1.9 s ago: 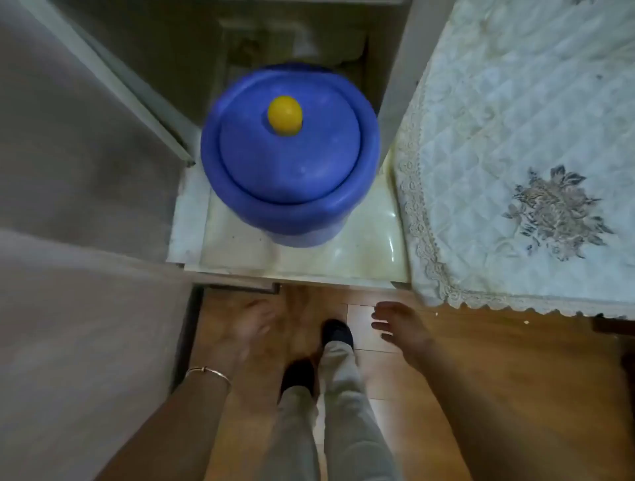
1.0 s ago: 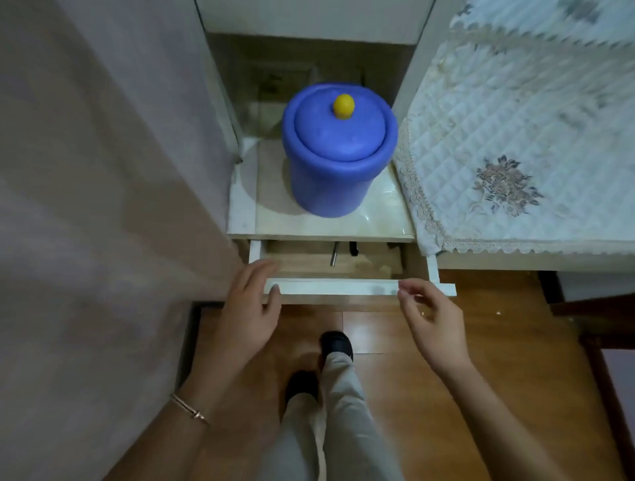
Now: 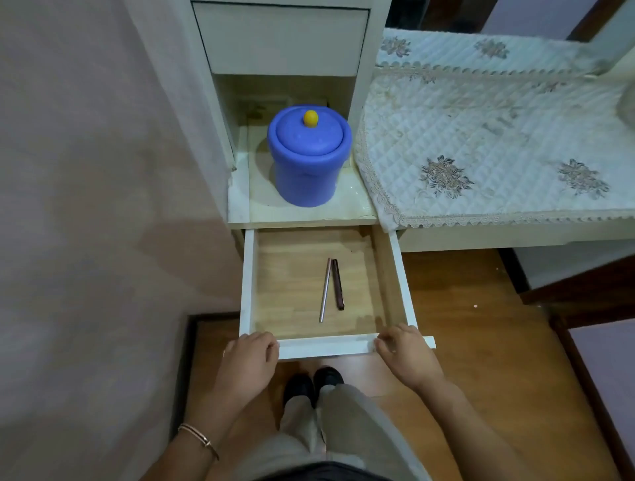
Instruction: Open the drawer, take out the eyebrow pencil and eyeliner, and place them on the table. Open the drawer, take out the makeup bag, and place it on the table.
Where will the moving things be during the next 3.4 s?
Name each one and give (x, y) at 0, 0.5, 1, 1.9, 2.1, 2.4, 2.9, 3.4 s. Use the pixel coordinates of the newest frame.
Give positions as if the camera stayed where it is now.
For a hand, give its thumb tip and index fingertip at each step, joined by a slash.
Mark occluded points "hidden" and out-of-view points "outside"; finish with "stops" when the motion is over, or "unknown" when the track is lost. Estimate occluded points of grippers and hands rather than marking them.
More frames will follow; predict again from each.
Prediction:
small white wooden drawer: (325, 296) (327, 270) (327, 270) (327, 270) (327, 270) (327, 270) (327, 270) (328, 290)
thin silver eyebrow pencil: (325, 290) (325, 290) (328, 277) (399, 164) (398, 162) stops
black eyeliner pen: (337, 284) (337, 284) (340, 280) (439, 162) (433, 153) (426, 160) stops
left hand: (273, 339)/(277, 349) (312, 301)/(313, 308) (328, 279)/(320, 280) (400, 159)/(398, 156) (400, 154)/(394, 152) (395, 158)/(388, 159) (353, 239)/(363, 234) (292, 351)/(289, 338)
right hand: (378, 336)/(377, 337) (364, 304)/(369, 317) (338, 277)/(339, 272) (438, 160)/(439, 155) (435, 151)/(433, 151) (427, 156)/(426, 157) (429, 232)/(424, 227) (376, 350)/(384, 345)

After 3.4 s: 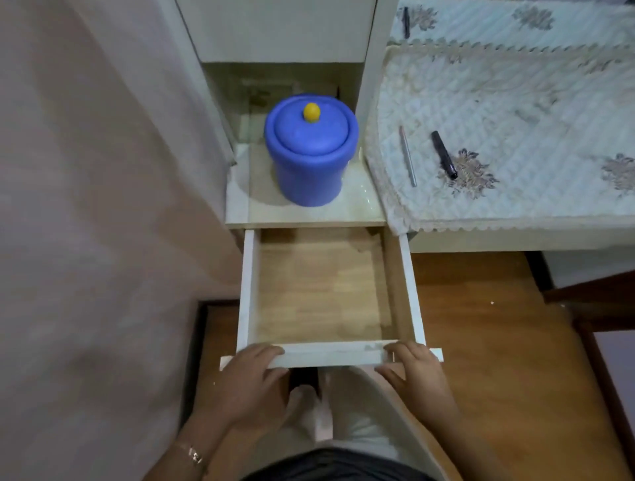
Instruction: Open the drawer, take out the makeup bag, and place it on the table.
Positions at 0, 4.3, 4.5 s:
left hand: (285, 366)/(286, 346) (474, 270)/(467, 269) (447, 256)/(455, 250)
right hand: (376, 366)/(385, 359) (554, 260)/(541, 262) (544, 258)/(538, 252)

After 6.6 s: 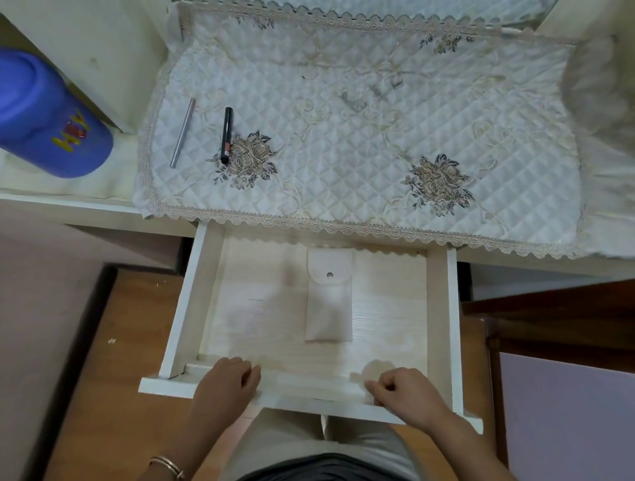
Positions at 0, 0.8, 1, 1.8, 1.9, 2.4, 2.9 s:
wide white wooden drawer: (317, 327) (300, 293) (300, 293) (300, 293) (300, 293) (315, 295) (318, 259)
cream makeup bag with snap flap: (329, 296) (320, 287) (293, 281) (302, 131) stops
left hand: (256, 366)/(240, 389) (216, 295)/(211, 266) (219, 297)/(216, 274) (203, 269)/(197, 251) (199, 273)/(195, 253) (230, 329)/(222, 307) (242, 249)/(232, 211)
right hand: (366, 379)/(391, 408) (317, 300)/(331, 290) (298, 299)/(306, 278) (301, 168)/(308, 148) (307, 191)/(312, 171) (349, 372)/(359, 349) (360, 293)/(374, 216)

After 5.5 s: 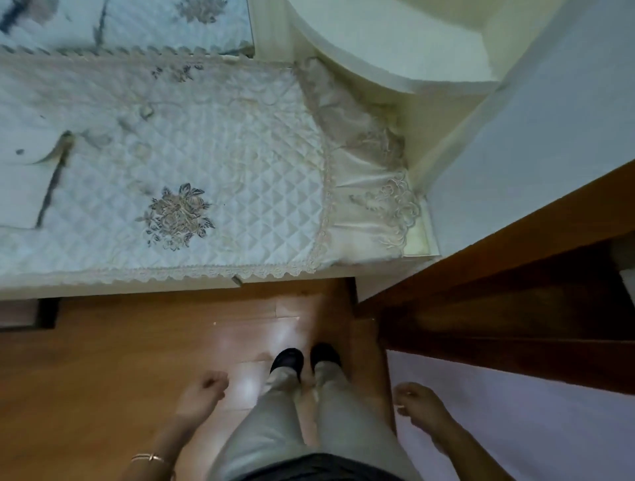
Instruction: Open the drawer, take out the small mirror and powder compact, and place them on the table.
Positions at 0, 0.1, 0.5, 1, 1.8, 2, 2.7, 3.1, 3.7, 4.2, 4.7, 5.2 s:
small white wooden drawer: (332, 273) (332, 273) (333, 275) (335, 278) (331, 297) (333, 316) (335, 341) (327, 339) stops
small yellow hand mirror: hidden hidden hidden hidden (281, 290) (281, 290) (281, 290) (281, 290) (287, 323) (290, 324) (274, 299) (196, 181)
round white powder compact: hidden hidden hidden hidden hidden (327, 314) (327, 314) (327, 314) (326, 313) (356, 327) (341, 309) (263, 181)
right hand: (398, 394)/(392, 391) (398, 373)/(392, 371) (365, 296)/(361, 297) (363, 287)/(361, 281) (363, 313)/(369, 300) (367, 355)/(374, 341) (375, 396)/(389, 418) (332, 336)/(332, 302) (323, 332)/(326, 287) (346, 344)/(360, 304) (325, 331)/(345, 278) (252, 201)/(267, 158)

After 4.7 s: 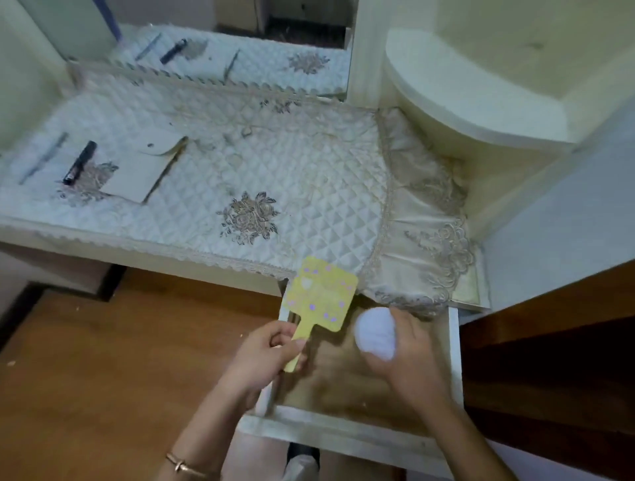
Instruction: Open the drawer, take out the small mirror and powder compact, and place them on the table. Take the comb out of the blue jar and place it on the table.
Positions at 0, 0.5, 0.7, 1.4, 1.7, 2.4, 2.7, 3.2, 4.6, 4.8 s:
small white wooden drawer: (357, 382) (357, 382) (357, 382) (362, 369) (361, 368) (366, 306) (371, 303) (361, 300) hidden hidden
small yellow hand mirror: (319, 301) (274, 189) stops
round white powder compact: (378, 332) (330, 199) stops
left hand: (304, 342)/(305, 338) (274, 209)/(270, 213) (268, 212)/(260, 212) (286, 423)/(280, 425) (286, 439)/(279, 421) (300, 296)/(310, 258) (292, 290)/(309, 256) (268, 350)/(270, 340) unknown
right hand: (358, 349)/(388, 303) (317, 214)/(338, 182) (319, 207)/(335, 180) (407, 459)/(408, 460) (426, 479)/(433, 473) (424, 329)/(431, 284) (421, 314)/(430, 280) (423, 321)/(430, 281) unknown

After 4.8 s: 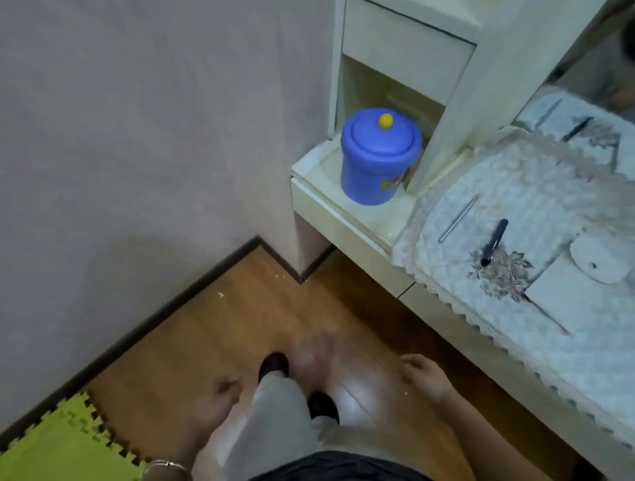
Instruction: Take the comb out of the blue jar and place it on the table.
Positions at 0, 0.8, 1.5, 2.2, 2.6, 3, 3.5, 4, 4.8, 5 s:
blue jar lid with yellow knob: (382, 132) (382, 132) (381, 131) (425, 151) (415, 135) (379, 139) (380, 138) (374, 139) stops
small white comb: hidden hidden hidden hidden (380, 92) (340, 71) (345, 65) (465, 196) (520, 268) (520, 268)
left hand: (242, 380)/(241, 383) (279, 215)/(286, 212) (362, 125)/(363, 106) (383, 158)/(394, 169) (372, 85)/(385, 91) (332, 62)/(335, 81) (338, 57)/(347, 62) (466, 186)/(479, 195) (501, 265)/(500, 263) (506, 250)/(493, 244)
right hand: (399, 364)/(397, 361) (370, 276)/(371, 273) (382, 116)/(393, 115) (434, 135)/(434, 129) (425, 122)/(424, 109) (375, 117)/(381, 127) (373, 118)/(389, 119) (476, 274)/(480, 268) (580, 349)/(580, 342) (573, 319)/(571, 313)

